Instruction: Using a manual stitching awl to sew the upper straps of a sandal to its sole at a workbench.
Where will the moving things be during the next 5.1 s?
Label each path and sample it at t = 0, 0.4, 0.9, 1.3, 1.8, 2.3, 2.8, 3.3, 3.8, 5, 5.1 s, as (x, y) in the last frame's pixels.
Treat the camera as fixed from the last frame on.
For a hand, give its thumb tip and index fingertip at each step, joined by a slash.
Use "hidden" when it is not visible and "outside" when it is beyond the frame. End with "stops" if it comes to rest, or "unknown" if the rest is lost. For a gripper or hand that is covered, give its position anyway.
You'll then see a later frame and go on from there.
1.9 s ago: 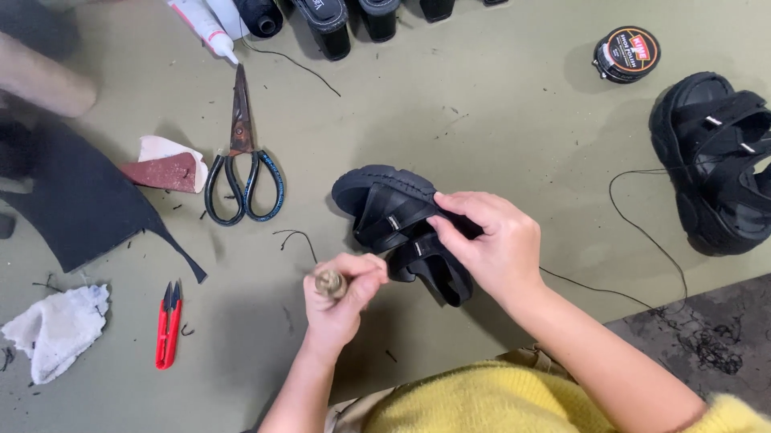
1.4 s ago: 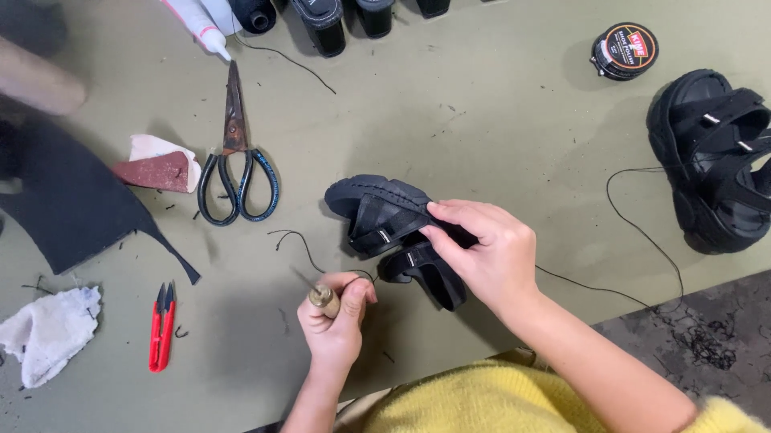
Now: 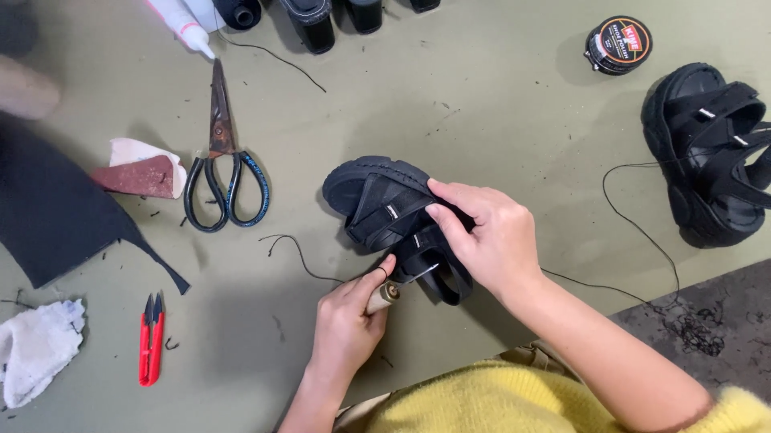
black strap sandal: (398, 220) (398, 226) (397, 235) (397, 234) (402, 215) (403, 209) (404, 209) (399, 233) (398, 242) stops
wooden-handled stitching awl: (385, 295) (378, 296) (327, 325) (310, 355) (383, 300) (399, 297) (396, 308) (246, 339) (314, 345) (371, 294) (367, 288)
long black stitching thread: (308, 272) (302, 271) (281, 267) (289, 270) (335, 240) (341, 227) (348, 228) (341, 282) (337, 314) stops
left hand: (374, 296)/(391, 261) (363, 294)/(380, 263) (339, 297)/(344, 288) (350, 331)/(351, 326) (410, 276)/(390, 290) (410, 270)/(396, 283) (408, 278)/(393, 294) (279, 328)/(255, 305) (334, 355)/(313, 323) (375, 309)/(356, 285) (372, 303)/(355, 279)
right hand: (435, 206)/(431, 190) (429, 217)/(434, 198) (426, 240)/(453, 199) (427, 235)/(439, 202) (434, 214)/(455, 170) (436, 211)/(465, 171) (437, 211)/(466, 175) (428, 236)/(439, 221) (429, 246)/(442, 233) (421, 245)/(435, 234) (423, 243)/(435, 232)

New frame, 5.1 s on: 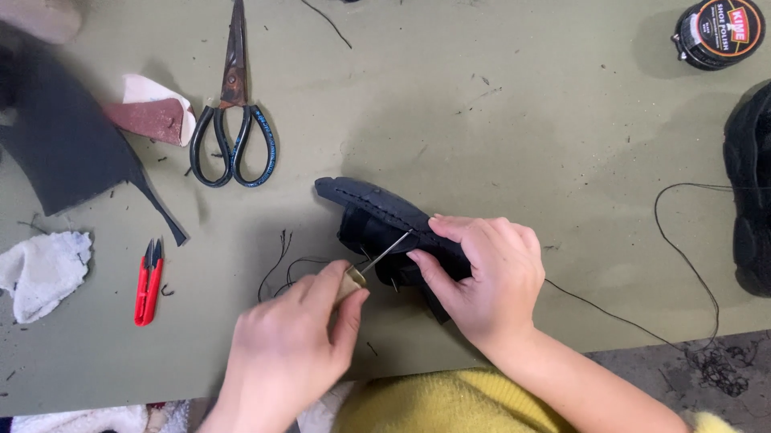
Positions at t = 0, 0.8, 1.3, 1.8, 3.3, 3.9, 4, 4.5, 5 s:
black strap sandal: (388, 232) (391, 231) (390, 232) (392, 233) (395, 234) (451, 285) (411, 278) (327, 201) (369, 216)
wooden-handled stitching awl: (352, 279) (339, 243) (337, 240) (339, 235) (348, 243) hidden hidden hidden hidden
left hand: (354, 297)/(341, 267) (338, 250)/(335, 228) (337, 250)/(329, 244) (341, 247)/(332, 221) (339, 258)/(331, 231) (394, 275)/(405, 269) (427, 218)/(414, 228) (411, 284)/(421, 296) (450, 350)/(460, 283)
right hand: (420, 242)/(435, 232) (420, 239)/(435, 229) (419, 240)/(433, 231) (420, 243)/(435, 232) (428, 246)/(435, 233) (440, 259)/(452, 277) (422, 259)/(441, 263) (443, 249)/(441, 256) (440, 241)/(445, 241)

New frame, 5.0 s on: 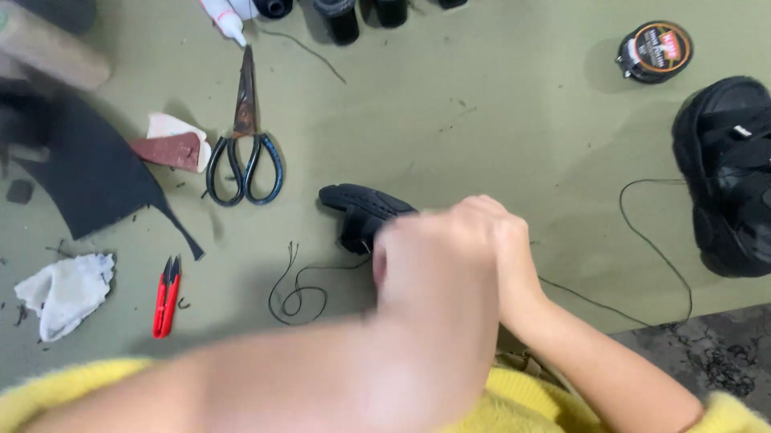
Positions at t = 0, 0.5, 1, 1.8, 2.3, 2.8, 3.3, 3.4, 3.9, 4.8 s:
black strap sandal: (369, 214) (405, 262) (390, 249) (348, 202) (394, 246) (395, 248) (397, 231) (395, 228) (396, 227) (401, 222)
wooden-handled stitching awl: hidden hidden (343, 203) (361, 183) (371, 172) (300, 239) (345, 256) (349, 257) (353, 276) (380, 239)
long black stitching thread: (298, 292) (629, 255) (602, 327) (640, 323) (642, 328) (631, 330) (609, 310) (606, 307) (606, 299) (615, 284)
left hand: (445, 327)/(451, 269) (409, 195)/(400, 206) (367, 202)/(308, 214) (458, 211)/(455, 226) (388, 174)/(361, 186) (295, 245)/(284, 246) (364, 246)/(353, 250) (371, 250)/(363, 252) (355, 285)/(352, 250) (359, 264)/(372, 231)
right hand: (431, 232)/(436, 233) (422, 217)/(427, 224) (420, 212)/(428, 222) (445, 246)/(460, 252) (419, 232)/(418, 236) (424, 226)/(421, 232) (439, 195)/(440, 207) (442, 190)/(443, 208) (435, 203)/(426, 203) (440, 211)/(427, 202)

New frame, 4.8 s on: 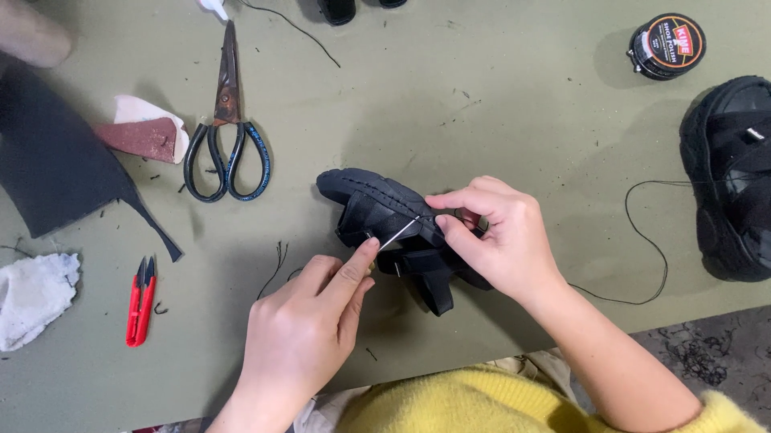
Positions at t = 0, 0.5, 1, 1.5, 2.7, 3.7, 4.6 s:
black strap sandal: (400, 229) (397, 237) (430, 284) (400, 255) (401, 251) (397, 246) (385, 246)
wooden-handled stitching awl: (378, 249) (388, 251) hidden hidden (373, 212) (351, 262) (325, 297)
long black stitching thread: (632, 303) (633, 309) (656, 285) (634, 286) (616, 314) (613, 316) (601, 312)
left hand: (355, 275)/(370, 241) (346, 293)/(373, 253) (436, 203)/(431, 217) (395, 188)/(381, 198) (368, 203)/(362, 218) (339, 269)/(328, 287) (322, 283)/(350, 274)
right hand: (443, 217)/(429, 207) (426, 228)/(425, 226) (431, 230)/(424, 227) (422, 219)/(421, 220) (438, 220)/(439, 230) (432, 221)/(429, 227) (433, 224)/(425, 224)

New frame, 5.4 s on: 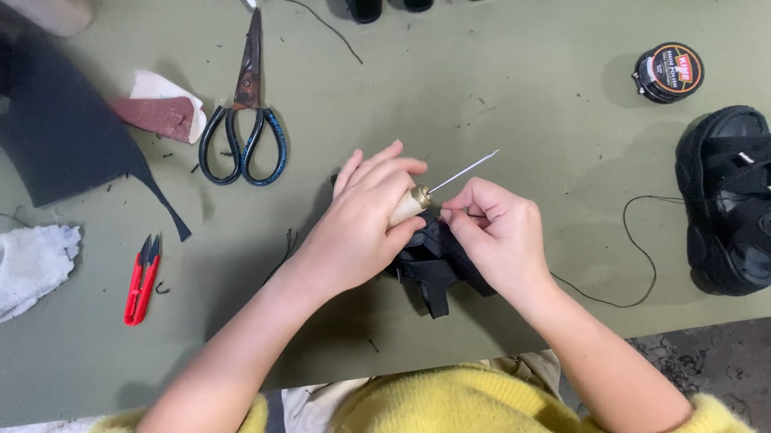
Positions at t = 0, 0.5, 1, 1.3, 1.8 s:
black strap sandal: (424, 247) (431, 248) (422, 239) (424, 237) (411, 224)
wooden-handled stitching awl: (413, 202) (423, 199) (417, 176) (420, 172) (352, 286)
left hand: (417, 223)/(415, 201) (421, 217)/(410, 215) (423, 205)/(412, 198) (427, 202)/(415, 194) (363, 268)/(344, 268)
right hand: (451, 211)/(455, 222) (455, 201)/(450, 201) (470, 218)/(463, 214) (480, 223)/(456, 222) (452, 228)/(451, 218)

